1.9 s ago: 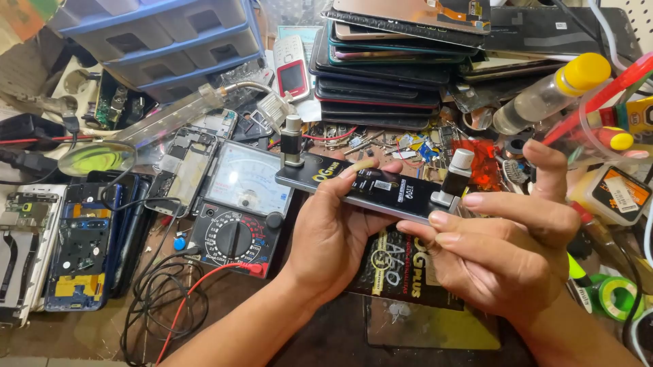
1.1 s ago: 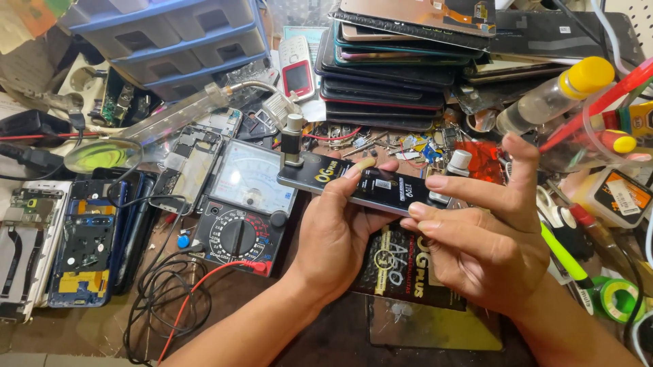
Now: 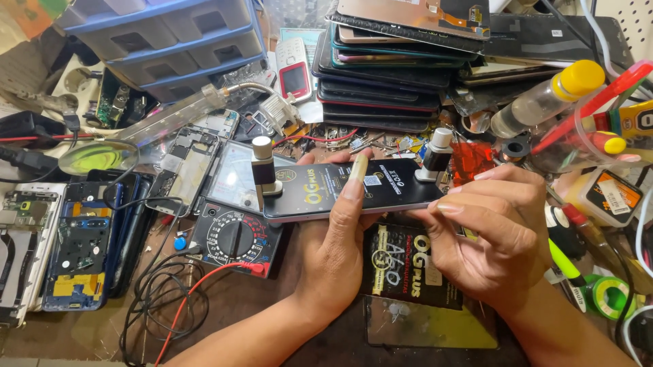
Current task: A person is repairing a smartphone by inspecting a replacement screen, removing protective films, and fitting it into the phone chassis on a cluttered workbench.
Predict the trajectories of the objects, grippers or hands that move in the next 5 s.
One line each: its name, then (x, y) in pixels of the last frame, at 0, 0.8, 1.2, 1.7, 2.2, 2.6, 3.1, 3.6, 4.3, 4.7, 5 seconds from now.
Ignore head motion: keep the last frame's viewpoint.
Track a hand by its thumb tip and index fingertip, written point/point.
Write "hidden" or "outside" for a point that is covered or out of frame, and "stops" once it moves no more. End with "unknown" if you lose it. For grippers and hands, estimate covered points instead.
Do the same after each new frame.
black smartphone with OG Plus screen film and two clamps: (352, 190) (349, 194) (347, 187) (346, 184) (348, 183) (349, 182) (349, 182) (346, 183) (339, 188) (356, 180) (371, 174)
left hand: (351, 184)/(334, 155) (358, 191)/(347, 161) (352, 173)/(332, 148) (350, 180)/(355, 149) (351, 168)/(350, 136) (347, 167)/(346, 137) (346, 162)/(338, 154) (345, 162)/(339, 149) (337, 178)/(331, 153) (353, 155)/(340, 138) (359, 135)/(367, 153)
right hand: (424, 206)/(452, 209) (416, 209)/(446, 201) (407, 220)/(436, 214) (404, 224)/(431, 220) (407, 227)/(435, 223) (403, 227)/(430, 230) (404, 230)/(422, 228) (402, 236)/(426, 232) (407, 231)/(438, 248) (429, 238)/(466, 252) (437, 233)/(499, 264)

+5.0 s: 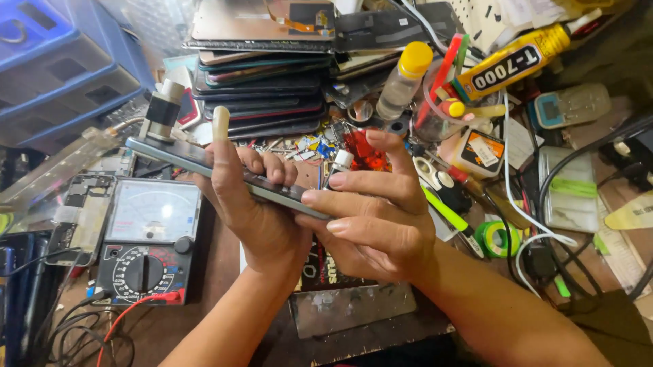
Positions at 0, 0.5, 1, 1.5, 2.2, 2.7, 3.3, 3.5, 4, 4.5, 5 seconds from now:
black smartphone with OG Plus screen film and two clamps: (230, 176) (218, 191) (209, 191) (213, 191) (214, 194) (215, 201) (214, 201) (214, 202) (212, 204) (212, 211) (217, 212)
left hand: (218, 143)/(237, 158) (211, 158)/(235, 188) (201, 161)/(208, 135) (207, 167)/(205, 132) (206, 171)/(230, 186) (205, 176)/(216, 155) (207, 178)/(231, 192) (203, 179)/(235, 191) (203, 180)/(240, 194) (202, 190)/(236, 194) (205, 192)/(218, 177)
right hand: (307, 216)/(343, 230) (302, 233)/(312, 240) (294, 229)/(316, 237) (283, 225)/(299, 228) (280, 229)/(280, 228) (285, 229)/(285, 231) (287, 231)/(286, 233) (290, 230)/(301, 240) (292, 228)/(290, 235) (303, 246)/(296, 254) (294, 240)/(306, 249)

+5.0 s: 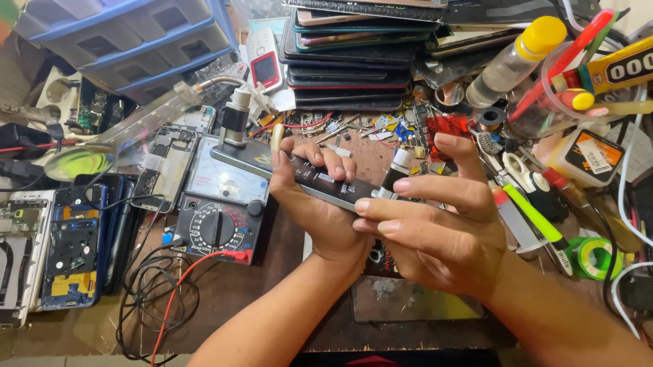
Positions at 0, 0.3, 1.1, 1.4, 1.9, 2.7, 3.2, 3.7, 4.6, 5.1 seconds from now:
black smartphone with OG Plus screen film and two clamps: (295, 177) (295, 177) (302, 179) (299, 179) (309, 174) (344, 137) (334, 147) (324, 150) (327, 139) (320, 143)
left hand: (280, 157)/(292, 144) (281, 157)/(294, 145) (284, 154)/(299, 150) (285, 160)/(301, 154) (283, 147)/(300, 135) (338, 111)/(335, 62) (368, 156)/(378, 135) (339, 157)/(354, 138) (346, 143)/(353, 116) (335, 138)/(340, 117)
right hand: (372, 218)/(394, 228) (371, 217)/(391, 225) (372, 217)/(409, 234) (378, 215)/(387, 225) (452, 179)/(498, 190) (407, 151)/(396, 121) (401, 167)/(413, 134) (411, 157)/(448, 114) (455, 181)/(399, 129) (490, 189)/(428, 141)

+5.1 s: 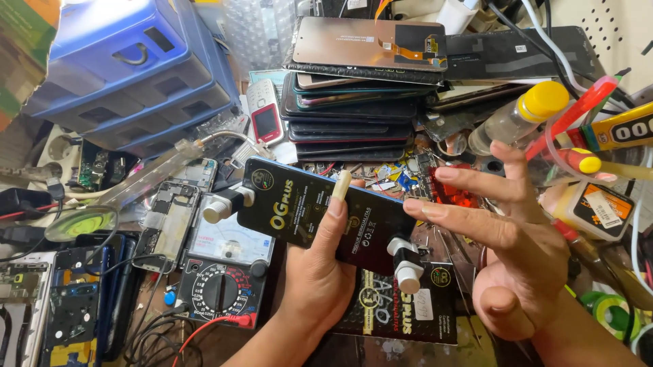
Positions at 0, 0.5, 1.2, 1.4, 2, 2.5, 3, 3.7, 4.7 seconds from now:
black smartphone with OG Plus screen film and two clamps: (324, 215) (339, 223) (336, 220) (319, 212) (324, 219) (327, 220) (333, 224) (322, 220) (326, 221)
left hand: (340, 202)/(343, 173) (361, 215)/(377, 189) (355, 209)/(366, 179) (340, 200)/(349, 177) (341, 207)/(352, 184) (341, 208)/(356, 188) (351, 213)/(358, 181) (334, 206)/(343, 181) (345, 206)/(353, 182)
right hand: (506, 299)/(436, 220) (485, 295)/(414, 212) (473, 302)/(402, 203) (498, 307)/(435, 219) (505, 306)/(428, 208) (486, 306)/(416, 206) (474, 316)/(397, 208) (492, 320)/(426, 219) (479, 317)/(414, 216)

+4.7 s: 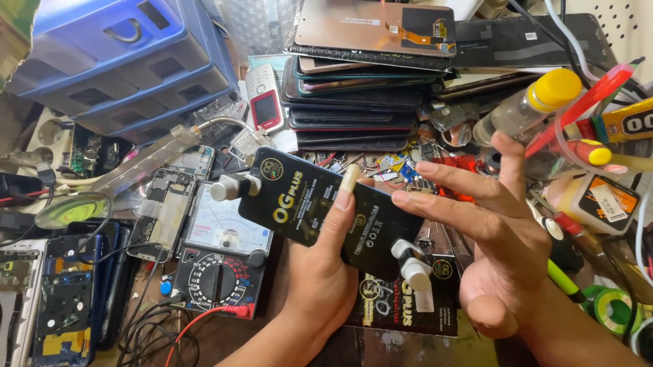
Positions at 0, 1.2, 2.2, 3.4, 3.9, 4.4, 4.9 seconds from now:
black smartphone with OG Plus screen film and two clamps: (329, 212) (317, 206) (334, 208) (328, 210) (326, 210) (321, 215) (331, 215)
left hand: (348, 197)/(355, 173) (329, 188)/(331, 157) (354, 196)/(365, 168) (347, 191)/(352, 172) (339, 192)/(341, 171) (335, 200)/(333, 171) (344, 198)/(350, 170)
right hand: (489, 312)/(420, 208) (514, 330)/(435, 216) (406, 248)/(407, 240) (413, 232)/(403, 235) (409, 246)/(387, 225) (410, 231)/(388, 226) (427, 226)/(403, 235)

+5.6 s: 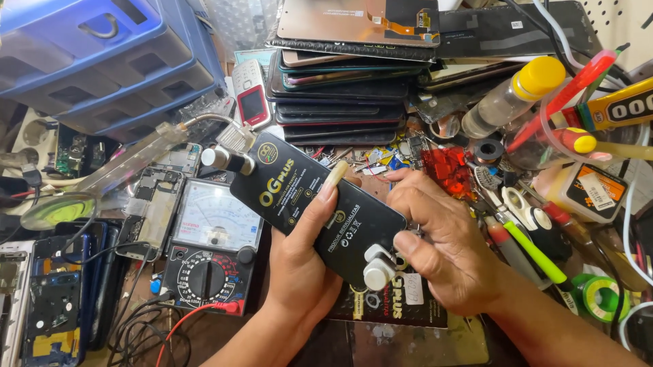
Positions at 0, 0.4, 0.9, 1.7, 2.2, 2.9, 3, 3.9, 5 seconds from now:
right hand: (405, 231)/(395, 238) (409, 220)/(399, 237) (413, 212)/(401, 237) (384, 236)/(371, 198) (383, 241)/(379, 204) (402, 226)/(384, 213) (403, 221)/(380, 215) (396, 221)/(387, 224) (408, 199)/(372, 215)

